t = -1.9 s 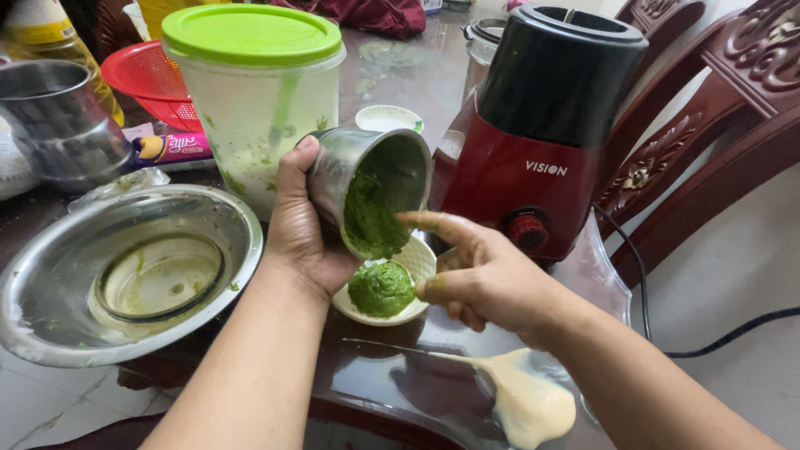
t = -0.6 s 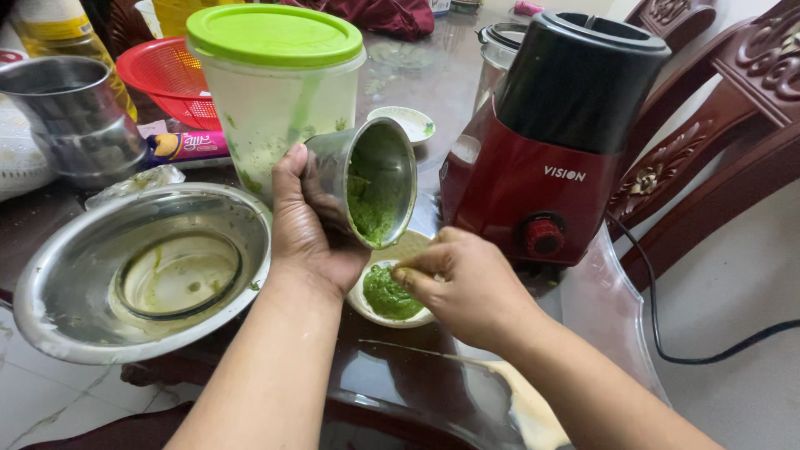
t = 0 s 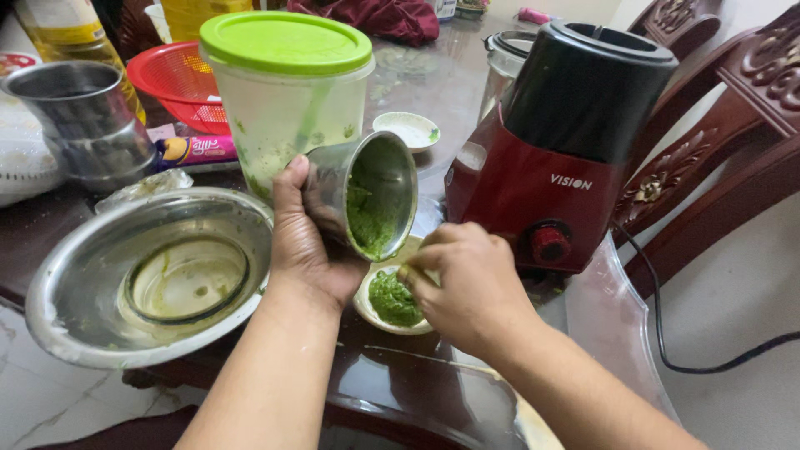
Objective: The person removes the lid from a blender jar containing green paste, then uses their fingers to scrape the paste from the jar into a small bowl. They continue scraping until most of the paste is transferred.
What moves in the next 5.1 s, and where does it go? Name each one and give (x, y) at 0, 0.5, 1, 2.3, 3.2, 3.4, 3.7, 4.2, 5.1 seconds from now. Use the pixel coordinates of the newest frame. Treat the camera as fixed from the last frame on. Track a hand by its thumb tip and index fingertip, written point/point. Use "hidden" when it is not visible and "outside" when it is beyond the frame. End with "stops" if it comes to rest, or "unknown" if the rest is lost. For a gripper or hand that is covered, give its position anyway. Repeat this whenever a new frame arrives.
small steel blender jar: (364, 195) (377, 182) outside outside outside outside outside (514, 115) (359, 227)
left hand: (295, 156)/(339, 149) (307, 154)/(333, 157) outside outside outside outside outside (423, 79)/(482, 59) (279, 193)/(344, 168)
right hand: (404, 287)/(407, 286) (444, 251)/(441, 232) outside unknown

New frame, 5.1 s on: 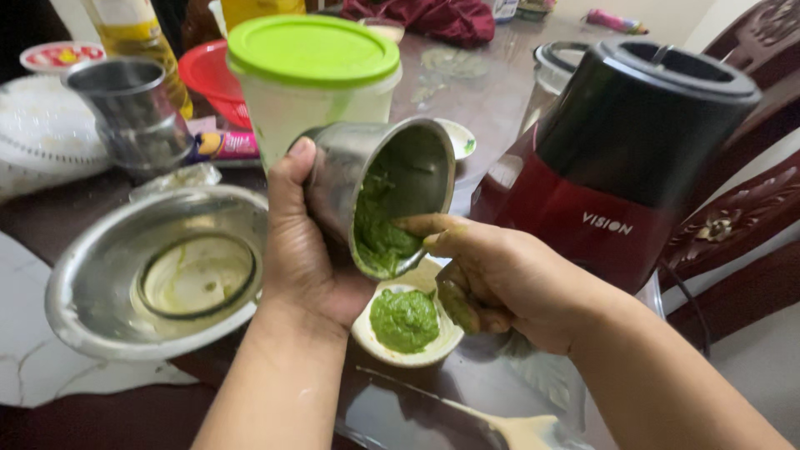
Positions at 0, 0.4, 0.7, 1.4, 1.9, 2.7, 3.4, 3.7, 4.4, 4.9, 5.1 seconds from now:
small steel blender jar: (376, 191) (379, 203) (375, 211) (392, 198) (374, 200) (402, 198) (382, 215) (385, 210) (375, 209) (375, 217) (377, 216)
left hand: (301, 145)/(369, 131) (317, 154)/(385, 147) (314, 171)/(352, 157) (318, 154)/(361, 137) (309, 166)/(348, 146) (340, 167)/(374, 155) (331, 179)/(364, 163) (339, 180)/(366, 163) (313, 166)/(351, 149) (318, 167)/(354, 157) (318, 167)/(348, 158)
right hand: (436, 238)/(397, 231) (455, 256)/(404, 267) (450, 292)/(412, 290) (427, 266)/(377, 236) (441, 299)/(408, 277) (415, 252)/(400, 248) (441, 311)/(415, 288) (423, 305)/(389, 273) (426, 320)/(418, 261) (416, 334)/(429, 311) (425, 327)/(437, 315)

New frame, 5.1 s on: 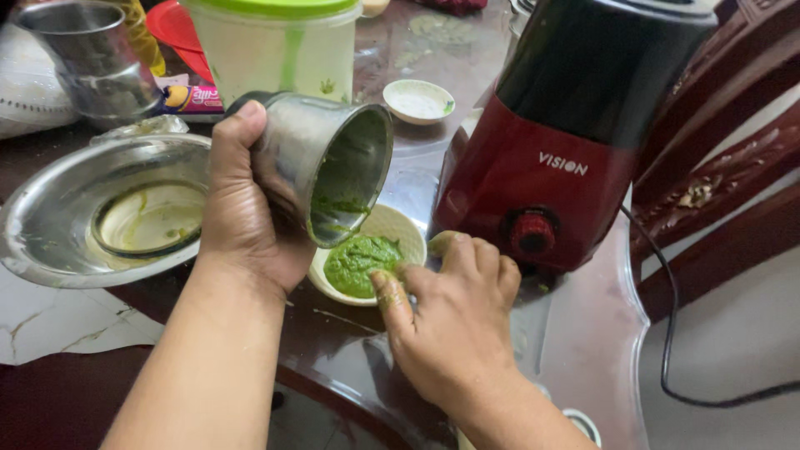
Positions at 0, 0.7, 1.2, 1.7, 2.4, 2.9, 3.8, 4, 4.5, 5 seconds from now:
small steel blender jar: (322, 164) (331, 135) (329, 140) (334, 146) (348, 173) (353, 186) (378, 194) (370, 189) (338, 159) (340, 171)
left hand: (250, 105)/(291, 102) (264, 77)/(335, 75) (245, 76)/(310, 71) (255, 76)/(326, 88) (289, 93)/(352, 111) (294, 101)/(363, 123) (336, 108)/(384, 126) (326, 111)/(363, 126) (272, 87)/(324, 106) (273, 102)/(336, 115)
right hand: (378, 283)/(396, 274) (344, 291)/(382, 274) (354, 307)/(403, 269) (322, 303)/(313, 191) (301, 323)/(301, 234) (310, 331)/(309, 244) (388, 312)/(378, 241) (400, 336)/(411, 228) (355, 267)/(405, 254) (348, 291)/(395, 246)

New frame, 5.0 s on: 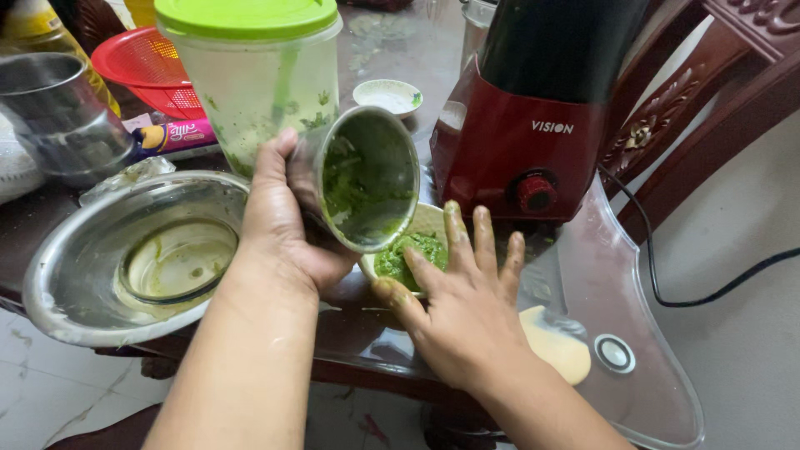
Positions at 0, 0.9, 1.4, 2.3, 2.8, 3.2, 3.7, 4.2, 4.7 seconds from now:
small steel blender jar: (355, 177) (367, 167) (394, 142) (396, 132) (395, 136) (407, 147) (403, 148) (402, 149) (402, 135)
left hand: (284, 124)/(341, 126) (332, 101)/(388, 114) (346, 86)/(393, 98) (344, 93)/(394, 108) (349, 96)/(400, 105) (358, 106)/(410, 117) (352, 103)/(405, 110) (352, 104)/(403, 110) (342, 88)/(395, 93)
right hand: (384, 287)/(410, 239) (378, 91)/(378, 117) (471, 238)/(392, 129) (382, 214)/(393, 136) (379, 213)/(376, 128) (365, 292)/(393, 160) (380, 279)/(428, 166) (374, 256)/(423, 185) (377, 210)/(410, 173)

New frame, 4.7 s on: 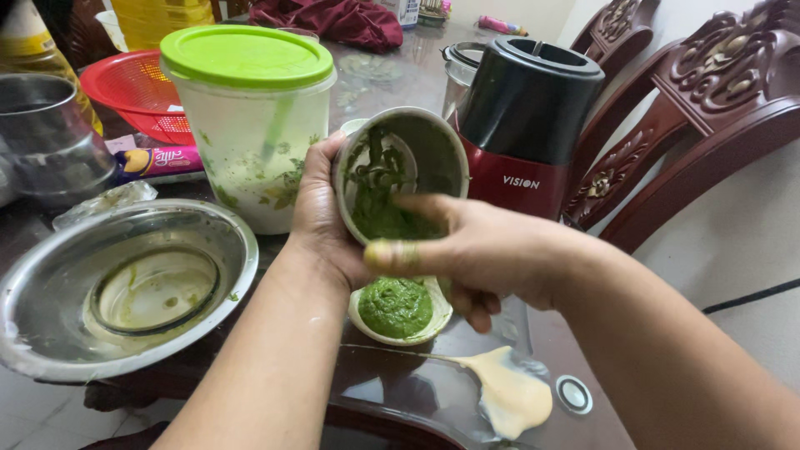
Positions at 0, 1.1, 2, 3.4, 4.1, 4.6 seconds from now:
small steel blender jar: (398, 177) (415, 184) (403, 170) (420, 192) (383, 204) (370, 210)
left hand: (345, 132)/(394, 140) (355, 130)/(405, 146) (343, 111)/(407, 129) (371, 138)/(423, 143) (320, 157)/(370, 156) (309, 170)/(363, 163)
right hand: (375, 252)/(402, 211) (344, 278)/(366, 218) (393, 206)/(399, 186) (488, 180)/(392, 245) (411, 282)/(402, 269) (434, 329)/(415, 297)

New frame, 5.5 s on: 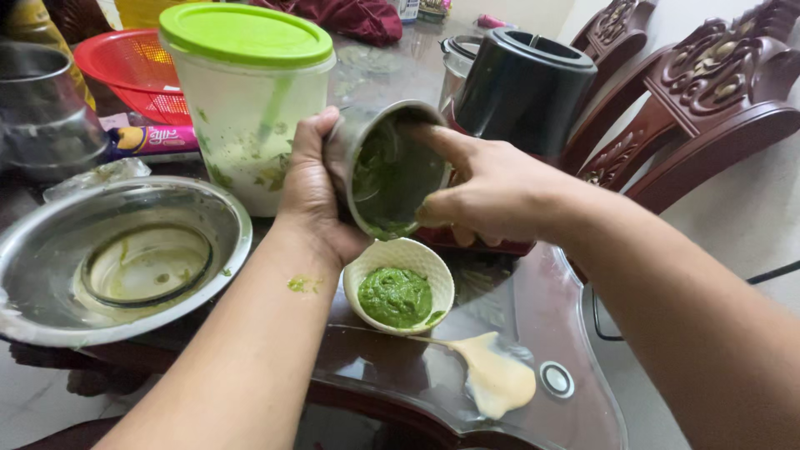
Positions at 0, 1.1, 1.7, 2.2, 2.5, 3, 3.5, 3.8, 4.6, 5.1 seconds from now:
small steel blender jar: (388, 169) (400, 146) (414, 150) (407, 150) (403, 152) (421, 147) (433, 154) (387, 178) (388, 184) (438, 145)
left hand: (330, 106)/(379, 114) (328, 84)/(395, 93) (350, 93)/(411, 107) (342, 87)/(401, 100) (338, 90)/(402, 100) (351, 87)/(411, 95) (372, 103)/(417, 108) (330, 128)/(376, 127) (323, 137)/(376, 134) (374, 74)/(414, 77)
right hand: (425, 218)/(420, 139) (415, 172)/(370, 167) (407, 157)/(391, 185) (413, 180)/(382, 193) (420, 178)/(377, 179) (428, 192)/(390, 216) (452, 206)/(414, 206) (449, 247)/(409, 264) (474, 278)/(444, 206) (409, 304)/(400, 188)

